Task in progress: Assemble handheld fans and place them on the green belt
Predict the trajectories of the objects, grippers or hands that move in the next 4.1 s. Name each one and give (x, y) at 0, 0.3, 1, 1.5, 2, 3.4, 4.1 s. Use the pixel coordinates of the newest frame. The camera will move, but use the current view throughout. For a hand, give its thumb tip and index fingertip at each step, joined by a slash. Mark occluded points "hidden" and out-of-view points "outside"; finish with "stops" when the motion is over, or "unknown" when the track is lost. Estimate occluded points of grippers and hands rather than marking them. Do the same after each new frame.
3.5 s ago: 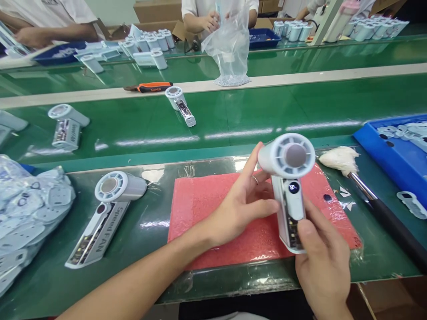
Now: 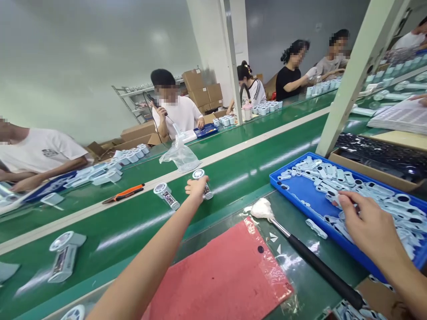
light blue handheld fan: (167, 196) (168, 198) (253, 292) (248, 296) (251, 298) outside outside
small cover plate with black circle: hidden (345, 199) (290, 246) (224, 304) (227, 308) outside outside
left hand: (205, 180)/(198, 180) (164, 202)/(178, 195) (230, 301)/(244, 280) outside/(231, 279) (236, 318)/(233, 287) outside/(244, 315) outside/(245, 312)
right hand: (341, 199)/(335, 198) (357, 196)/(344, 194) unknown

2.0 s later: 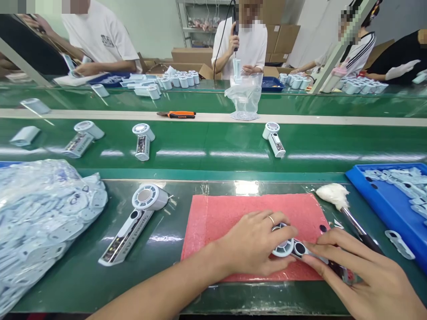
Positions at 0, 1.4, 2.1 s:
light blue handheld fan: (307, 254) (286, 280) (277, 281)
small cover plate with black circle: (308, 253) (308, 295) (306, 293)
left hand: (296, 261)/(294, 238) (305, 295)/(306, 263) (302, 292)/(303, 261)
right hand: (312, 257)/(308, 258) (306, 300)/(297, 263) (308, 293)/(303, 275)

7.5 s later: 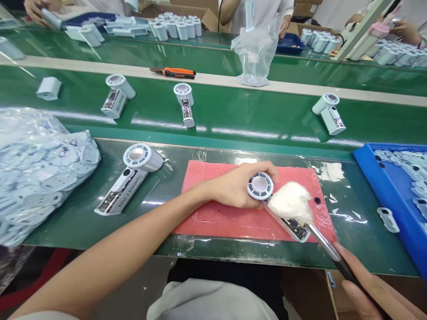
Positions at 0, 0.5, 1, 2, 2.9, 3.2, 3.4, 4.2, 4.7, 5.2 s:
light blue handheld fan: (277, 206) (290, 219) (283, 216) (277, 221) (278, 223) (279, 223) (281, 220) (298, 204) (312, 210) (317, 222)
small cover plate with black circle: hidden (294, 232) (289, 228) hidden hidden hidden hidden (301, 212) (313, 217) (316, 229)
left hand: (261, 206)/(275, 189) (272, 220)/(272, 229) (281, 237)/(285, 223) (276, 230)/(279, 209) (276, 231)/(280, 210) (273, 227)/(279, 209) (274, 225)/(278, 209) (301, 200)/(309, 182) (342, 167)/(325, 150) (356, 178)/(333, 153)

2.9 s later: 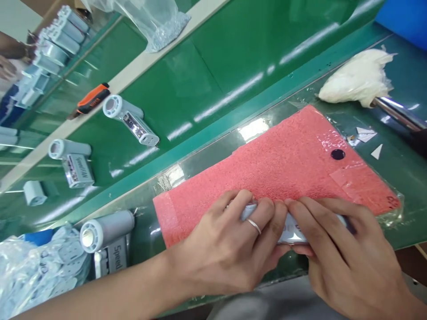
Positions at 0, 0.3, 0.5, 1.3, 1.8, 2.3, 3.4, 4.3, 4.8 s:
light blue handheld fan: (288, 226) (291, 227) (291, 223) (304, 207) hidden hidden (325, 224) (285, 203) (280, 220)
left hand: (288, 245)/(283, 207) (281, 242)/(281, 207) (282, 240)/(280, 207) (301, 203)/(306, 155) unknown
right hand: (300, 231)/(287, 205) (291, 233)/(288, 207) (291, 230)/(286, 207) (331, 216)/(311, 186) (354, 304)/(321, 228) unknown

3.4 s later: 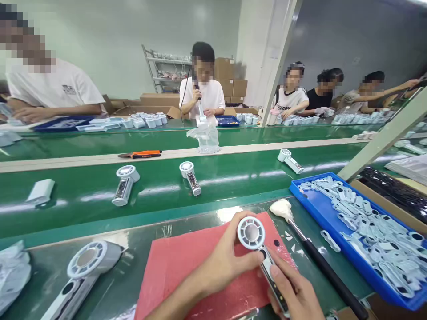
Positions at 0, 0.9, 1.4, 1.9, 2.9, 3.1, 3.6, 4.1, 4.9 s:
light blue handheld fan: (263, 260) (252, 266) (254, 265) (254, 168) (256, 163) stops
light blue handheld fan: (191, 177) (191, 177) (191, 177) (191, 177) (221, 205) (241, 245) (255, 254) (250, 253) (234, 252)
small cover plate with black circle: (267, 266) (256, 270) (251, 272) (248, 169) (269, 167) stops
small cover plate with black circle: hidden hidden hidden hidden hidden hidden (342, 218) (314, 225) (254, 265)
left hand: (265, 253)/(257, 218) (252, 275)/(254, 255) (252, 272)/(258, 241) (216, 234)/(223, 233) (211, 227)/(215, 211) (227, 254)/(248, 237) (235, 255)/(246, 245) (239, 265)/(248, 242) (242, 274)/(252, 256)
right hand: (270, 261)/(258, 248) (262, 276)/(257, 254) unknown

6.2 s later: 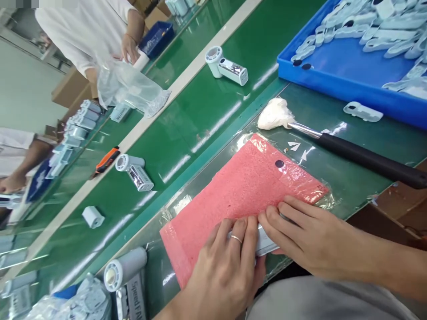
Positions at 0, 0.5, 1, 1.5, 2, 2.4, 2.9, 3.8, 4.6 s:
light blue handheld fan: (264, 240) (267, 234) (267, 234) (266, 233) (224, 240) (212, 201) (171, 112) (179, 97) (179, 97)
light blue handheld fan: (135, 172) (135, 172) (135, 172) (135, 172) (135, 172) (135, 172) (135, 172) (240, 171) (264, 184)
small cover plate with black circle: hidden hidden hidden hidden (237, 247) (217, 209) (172, 115) (180, 101) (180, 101)
left hand: (258, 245)/(258, 220) (262, 249)/(258, 219) (266, 251)/(258, 221) (264, 251)/(260, 219) (192, 199)/(225, 181) (207, 182)/(215, 161) (222, 187)/(227, 187) (178, 213)/(177, 214) (229, 207)/(229, 198)
right hand: (278, 240)/(257, 218) (272, 245)/(258, 218) (274, 248)/(258, 220) (277, 247)/(258, 223) (280, 239)/(268, 210) (255, 207)/(256, 179) (196, 121)/(204, 110) (226, 214)/(227, 191) outside

